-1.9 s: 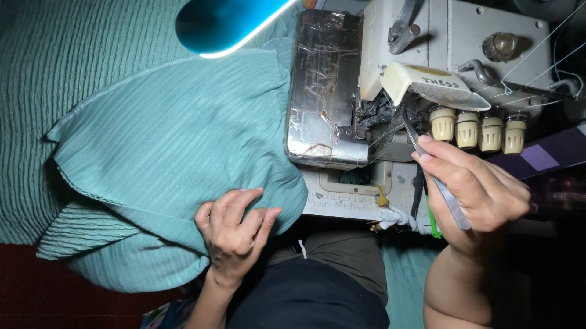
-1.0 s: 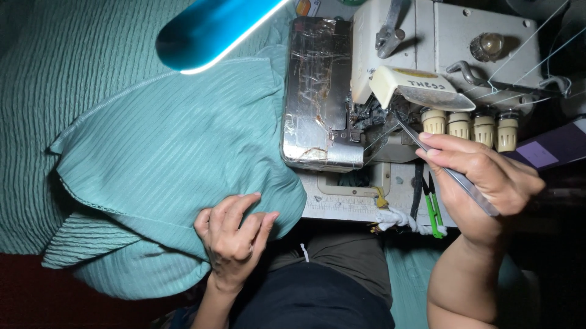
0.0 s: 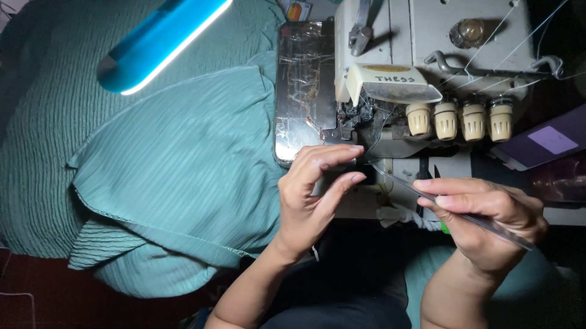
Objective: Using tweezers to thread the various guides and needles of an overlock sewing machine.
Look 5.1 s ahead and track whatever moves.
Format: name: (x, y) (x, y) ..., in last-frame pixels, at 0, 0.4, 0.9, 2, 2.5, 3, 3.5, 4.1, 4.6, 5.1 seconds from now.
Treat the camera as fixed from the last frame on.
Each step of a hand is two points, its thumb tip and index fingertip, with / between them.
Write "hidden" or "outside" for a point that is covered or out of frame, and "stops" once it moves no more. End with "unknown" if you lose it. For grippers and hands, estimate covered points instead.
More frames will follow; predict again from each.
metal tweezers: (451, 208) (447, 210) (439, 215) (430, 173) (425, 168) (423, 166) (418, 164) (427, 171) (424, 170) (418, 167)
light blue thread: (375, 146) (371, 165) (364, 160) hidden hidden hidden hidden hidden hidden hidden
left hand: (361, 173)/(356, 154) (361, 167)/(357, 147) (354, 165)/(340, 144) (314, 157)/(318, 147) stops
right hand: (417, 198)/(444, 205) (412, 200)/(441, 209) (405, 205)/(438, 210) (403, 152)/(415, 163) (395, 155)/(412, 157) (396, 149)/(409, 157) (400, 148)/(405, 157) (403, 151)/(413, 156) (404, 153)/(407, 159) (400, 149)/(403, 156)

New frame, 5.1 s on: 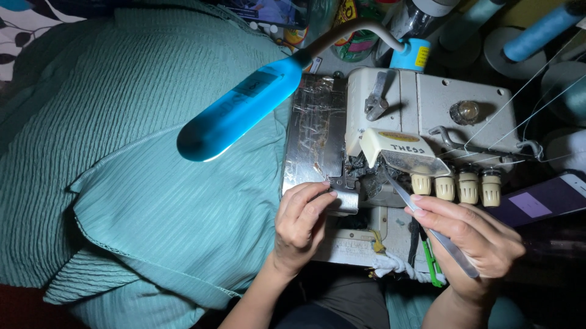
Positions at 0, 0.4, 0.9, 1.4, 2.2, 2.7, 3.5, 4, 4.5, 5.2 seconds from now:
metal tweezers: (426, 224) (428, 222) (424, 223) (422, 222) (427, 221) (436, 259) (439, 269) (433, 271) (441, 235) (435, 228)
left hand: (323, 200)/(332, 194) (325, 201)/(332, 194) (324, 201)/(331, 194) (323, 201)/(332, 194) (325, 201)/(332, 195) (367, 216)/(360, 192) (357, 209)/(346, 193) (359, 213)/(346, 198) (310, 194)/(314, 185) (307, 194)/(315, 186)
right hand: (408, 204)/(412, 212) (403, 200)/(416, 211) (408, 198)/(411, 212) (403, 202)/(411, 210) (399, 200)/(413, 209) (409, 246)/(433, 255) (409, 257)/(439, 264) (402, 253)/(426, 268) (415, 221)/(441, 236) (408, 210)/(427, 218)

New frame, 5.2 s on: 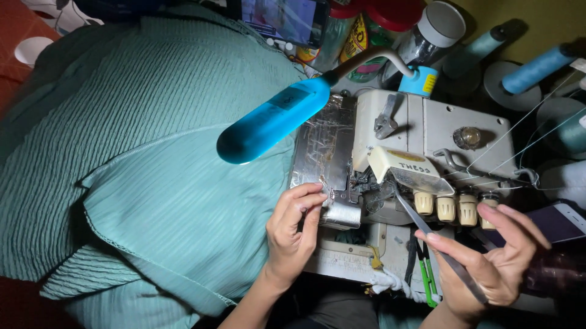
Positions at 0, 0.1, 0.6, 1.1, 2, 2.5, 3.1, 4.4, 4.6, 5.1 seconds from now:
metal tweezers: (438, 245) (435, 241) (435, 241) (433, 238) (434, 238) (442, 256) (429, 241) (428, 238) (432, 242) (432, 251)
blue gooseneck lamp: (273, 121) (273, 121) (273, 121) (273, 121) (273, 121) (273, 121) (273, 121) (279, 115) (368, 175) (449, 183)
left hand: (315, 204)/(324, 197) (315, 205)/(323, 198) (315, 205)/(323, 197) (316, 205)/(324, 197) (316, 203)/(324, 197) (354, 203)/(361, 194) (348, 205)/(357, 198) (144, 281)/(114, 133) (216, 279)/(287, 159) outside/(283, 187)
right hand: (412, 226)/(430, 235) (411, 227)/(425, 233) (411, 227)/(426, 234) (405, 226)/(425, 226) (411, 232)/(430, 225) (426, 240)/(448, 260) (422, 228)/(430, 241) (413, 221)/(426, 230) (415, 223)/(427, 231) (412, 232)/(425, 239)

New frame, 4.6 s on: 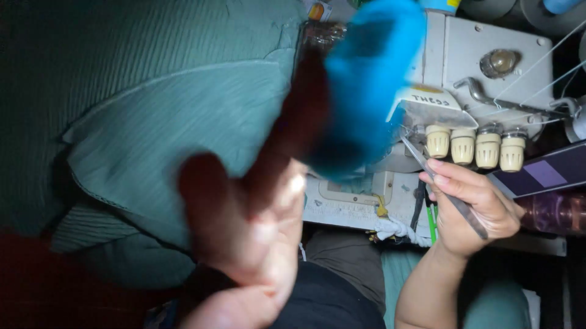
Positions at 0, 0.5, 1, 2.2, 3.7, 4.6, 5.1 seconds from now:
blue gooseneck lamp: (366, 87) (447, 133) stops
left hand: (175, 229)/(250, 67) (269, 291)/(262, 120) (308, 170)/(303, 128) (307, 170)/(302, 129) (323, 158)/(321, 134) stops
right hand: (425, 168)/(437, 176) (421, 177)/(436, 183) (413, 178)/(431, 184) (422, 175)/(442, 184) (428, 174)/(450, 182) (422, 167)/(439, 176) (425, 168)/(442, 178)

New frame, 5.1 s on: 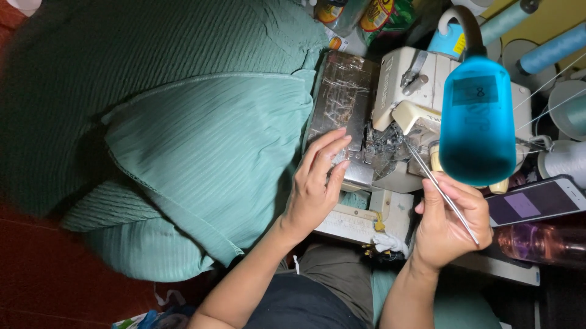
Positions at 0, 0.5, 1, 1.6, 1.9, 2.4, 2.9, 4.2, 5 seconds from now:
metal tweezers: (440, 191) (437, 190) (430, 219) (439, 208) (435, 204) (433, 201) (446, 215) (444, 221) (417, 249)
left hand: (345, 159)/(348, 139) (345, 159)/(348, 138) (359, 165)/(360, 143) (375, 151)/(380, 135) (372, 152)/(377, 137) (370, 152)/(376, 138) (370, 153)/(378, 140) (371, 154)/(376, 138) (293, 80)/(291, 72)
right hand: (429, 178)/(444, 187) (426, 176)/(439, 185) (416, 203)/(431, 210) (424, 183)/(434, 193) (421, 181)/(432, 189) (422, 180)/(432, 188) (429, 187)/(439, 198) (428, 191)/(436, 203) (405, 246)/(425, 253)

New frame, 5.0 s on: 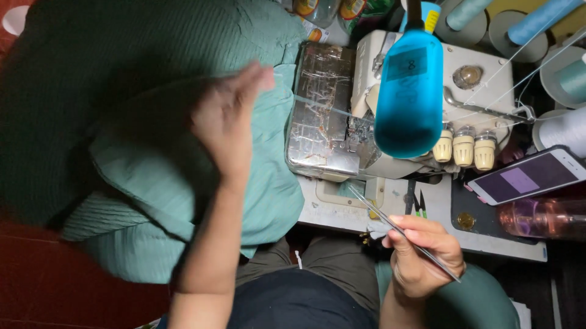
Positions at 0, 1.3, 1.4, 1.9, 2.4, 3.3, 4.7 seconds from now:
metal tweezers: (403, 233) (419, 231) (381, 239) (268, 237) (289, 241) (425, 183) (413, 179)
light blue thread: (320, 106) (335, 142) (330, 145) (268, 174) (311, 160) (342, 139) hidden
left hand: (259, 75)/(257, 68) (205, 182)/(202, 185) (210, 185)/(207, 187) (184, 206)/(189, 209) (177, 207)/(183, 198) (227, 168)/(230, 164) (356, 115)/(359, 122)
right hand: (391, 232)/(411, 237) (403, 222)/(425, 228) (366, 242)/(384, 235) (251, 240)/(264, 237) (268, 235)/(283, 240) (406, 165)/(412, 171) (409, 164)/(406, 170)

